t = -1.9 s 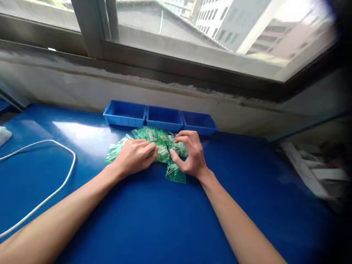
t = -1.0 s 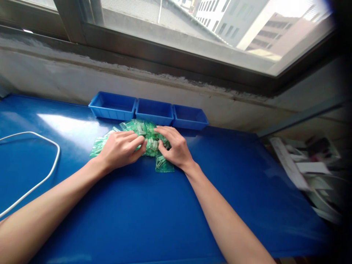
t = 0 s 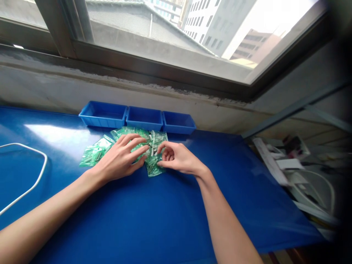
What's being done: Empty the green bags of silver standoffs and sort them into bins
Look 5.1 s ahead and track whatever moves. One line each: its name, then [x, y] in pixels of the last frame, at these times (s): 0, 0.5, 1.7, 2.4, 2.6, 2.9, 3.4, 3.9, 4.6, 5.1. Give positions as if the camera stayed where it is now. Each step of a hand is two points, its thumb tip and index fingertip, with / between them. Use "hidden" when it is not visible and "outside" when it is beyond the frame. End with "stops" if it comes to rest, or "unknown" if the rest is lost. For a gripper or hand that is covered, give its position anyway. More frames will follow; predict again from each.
green bag of standoffs: [157, 143] [169, 148] [171, 123] [171, 123] [171, 123] [171, 123] hidden hidden hidden hidden
green bag of standoffs: hidden hidden [163, 140] [164, 137] [163, 136] [163, 135] [176, 122] [173, 122] [173, 122] hidden
green bag of standoffs: hidden hidden hidden hidden hidden hidden [161, 145] [162, 146] [164, 137] [163, 133]
left hand: [143, 156]/[149, 149] [166, 145]/[165, 132] [154, 142]/[162, 137] [154, 136]/[157, 139] [154, 137]/[157, 140] [152, 134]/[157, 137] [150, 134]/[155, 135] [162, 152]/[163, 145] [157, 139]/[159, 141] [162, 131]/[158, 131]
right hand: [158, 164]/[159, 156] [174, 149]/[175, 139] [176, 130]/[176, 130] [170, 134]/[169, 129] [169, 136]/[172, 129] [169, 138]/[170, 129] [182, 127]/[187, 124] [182, 128]/[183, 128] [171, 132]/[171, 135] [167, 138]/[167, 136]

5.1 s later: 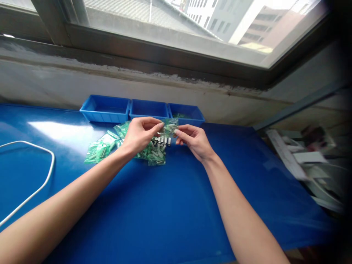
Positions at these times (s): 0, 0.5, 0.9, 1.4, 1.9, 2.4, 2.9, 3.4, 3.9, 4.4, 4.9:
green bag of standoffs: [170, 127] [185, 113] [181, 114] hidden hidden hidden hidden hidden hidden hidden hidden
green bag of standoffs: [157, 158] [157, 158] [159, 150] [166, 128] [171, 124] [180, 115] hidden hidden hidden hidden hidden
green bag of standoffs: hidden hidden hidden hidden hidden [149, 133] [163, 129] [165, 129] [182, 114] hidden hidden
green bag of standoffs: hidden hidden hidden hidden hidden hidden hidden hidden [148, 134] [154, 125] [165, 127]
left hand: [170, 125]/[165, 126] [166, 152]/[165, 140] [156, 154]/[164, 143] [167, 133]/[165, 125] [160, 128]/[160, 120] [152, 134]/[154, 127] [167, 123]/[160, 126] [169, 124]/[162, 130] [147, 139]/[152, 129] [157, 125]/[156, 125] [169, 124]/[156, 134]
right hand: [175, 132]/[175, 130] [189, 121]/[192, 116] [186, 124]/[183, 121] [174, 132]/[172, 131] [178, 128]/[179, 127] [188, 123]/[189, 115] [176, 128]/[172, 126] [171, 133]/[175, 130] [188, 120]/[191, 116] [179, 126]/[179, 124] [171, 134]/[169, 133]

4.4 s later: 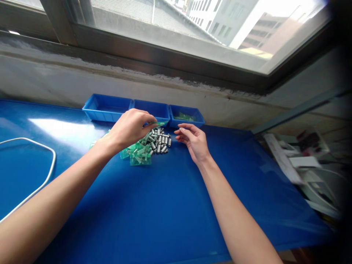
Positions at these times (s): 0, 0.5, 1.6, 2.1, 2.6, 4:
green bag of standoffs: [156, 125] [166, 128] [183, 116] hidden hidden hidden
green bag of standoffs: [141, 158] [141, 158] [136, 156] [137, 156] [132, 160] [168, 124]
left hand: [159, 126]/[157, 126] [171, 126]/[158, 135] [146, 155]/[148, 150] [145, 151]/[151, 146] [143, 161]/[150, 148] [162, 121]/[158, 119]
right hand: [180, 128]/[179, 126] [172, 135]/[170, 134] [185, 126]/[183, 124] [186, 126]/[182, 125] [168, 142]/[173, 146] [176, 129]/[176, 130]

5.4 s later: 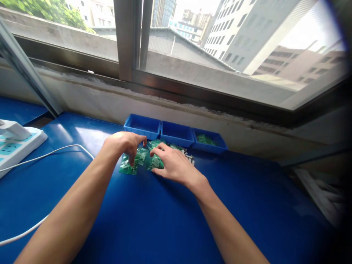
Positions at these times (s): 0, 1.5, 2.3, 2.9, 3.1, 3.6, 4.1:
green bag of standoffs: [130, 165] [180, 148] [209, 137] hidden hidden hidden hidden
green bag of standoffs: hidden hidden [183, 156] [193, 149] [196, 149] [195, 149] [205, 136]
left hand: [134, 166]/[144, 146] [186, 145]/[178, 144] [188, 160]/[185, 148] [200, 151]/[187, 146] [201, 152]/[190, 145] [197, 152]/[189, 147] [176, 156]/[177, 148]
right hand: [155, 169]/[151, 157] [188, 151]/[190, 146] [217, 135]/[218, 133] [199, 154]/[190, 147] [198, 154]/[193, 151] [199, 154]/[195, 148] [209, 139]/[212, 134]

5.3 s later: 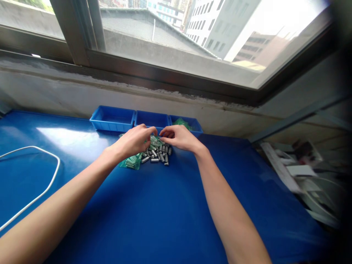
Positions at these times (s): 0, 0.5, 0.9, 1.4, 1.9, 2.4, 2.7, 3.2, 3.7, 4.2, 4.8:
green bag of standoffs: [156, 142] [165, 135] [184, 119] [183, 122] [183, 124] hidden hidden hidden hidden hidden hidden
green bag of standoffs: hidden hidden hidden [141, 139] [138, 136] [141, 128] [159, 128] [181, 110] [178, 124] hidden hidden
green bag of standoffs: hidden hidden hidden hidden hidden hidden hidden hidden [137, 143] [155, 140] [162, 132]
left hand: [149, 140]/[157, 135] [157, 133]/[157, 133] [153, 134]/[153, 135] [140, 141]/[147, 136] [140, 136]/[145, 130] [146, 131]/[151, 124] [161, 128]/[158, 128] [154, 134]/[154, 133] [134, 142]/[142, 135] [160, 134]/[159, 129] [159, 130]/[155, 126]
right hand: [162, 139]/[160, 138] [165, 136]/[161, 131] [183, 115]/[187, 122] [167, 132]/[172, 135] [160, 140]/[160, 142] [157, 139]/[156, 137] [160, 139]/[158, 140] [186, 110]/[189, 110] [180, 121]/[180, 121] [161, 142]/[158, 140] [161, 125]/[163, 128]

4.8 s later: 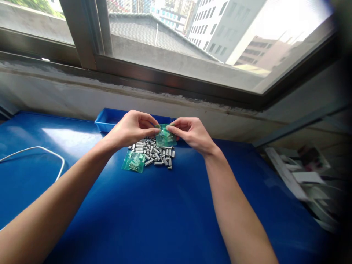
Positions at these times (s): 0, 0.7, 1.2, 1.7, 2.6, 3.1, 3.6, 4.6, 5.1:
green bag of standoffs: [166, 136] [184, 126] hidden hidden hidden hidden hidden hidden hidden
green bag of standoffs: [134, 163] [134, 163] [133, 165] [129, 166] [162, 139] [200, 110] [182, 126] stops
left hand: [164, 133]/[160, 130] [154, 152]/[151, 152] [142, 163]/[145, 156] [140, 162]/[139, 156] [166, 140]/[156, 135] [166, 140]/[163, 136] [164, 144]/[162, 141] [149, 142]/[151, 143] [137, 143]/[145, 142]
right hand: [166, 129]/[167, 132] [191, 121]/[189, 122] [166, 136]/[166, 134] [165, 138]/[163, 135] [167, 150]/[164, 148] [198, 114]/[201, 111] [186, 131]/[184, 125] [172, 130]/[170, 128] [168, 149]/[167, 144]

